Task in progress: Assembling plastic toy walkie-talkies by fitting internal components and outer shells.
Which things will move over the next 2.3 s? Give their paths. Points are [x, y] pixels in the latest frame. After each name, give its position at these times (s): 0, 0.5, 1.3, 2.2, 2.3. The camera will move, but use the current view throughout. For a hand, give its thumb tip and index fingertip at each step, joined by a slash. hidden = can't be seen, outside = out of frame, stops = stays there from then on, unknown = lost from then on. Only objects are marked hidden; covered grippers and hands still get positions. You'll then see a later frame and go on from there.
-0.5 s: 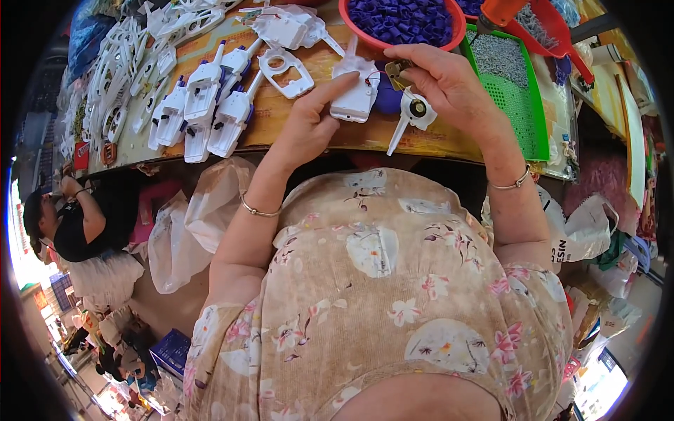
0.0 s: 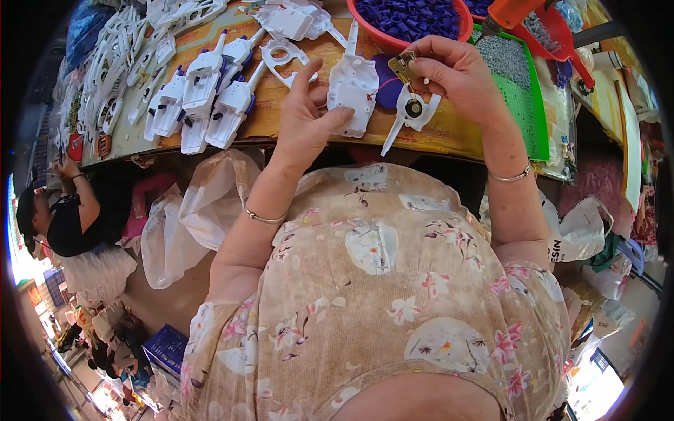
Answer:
white walkie-talkie back shell: [352, 93] [358, 123] [359, 126] [371, 128] [372, 129]
small circuit board with wires: [404, 66] [372, 101] [366, 100] [378, 104] [380, 105]
white walkie-talkie front shell with speaker: [414, 108] [405, 119] [401, 124] stops
left hand: [350, 106]/[339, 73] [368, 127]/[374, 99] [371, 128]/[378, 101] [371, 125]/[383, 95] [372, 125]/[384, 96]
right hand: [414, 65]/[401, 55] [377, 92]/[376, 92] [384, 96]/[380, 88] [402, 95]/[401, 89] [401, 96]/[400, 90]

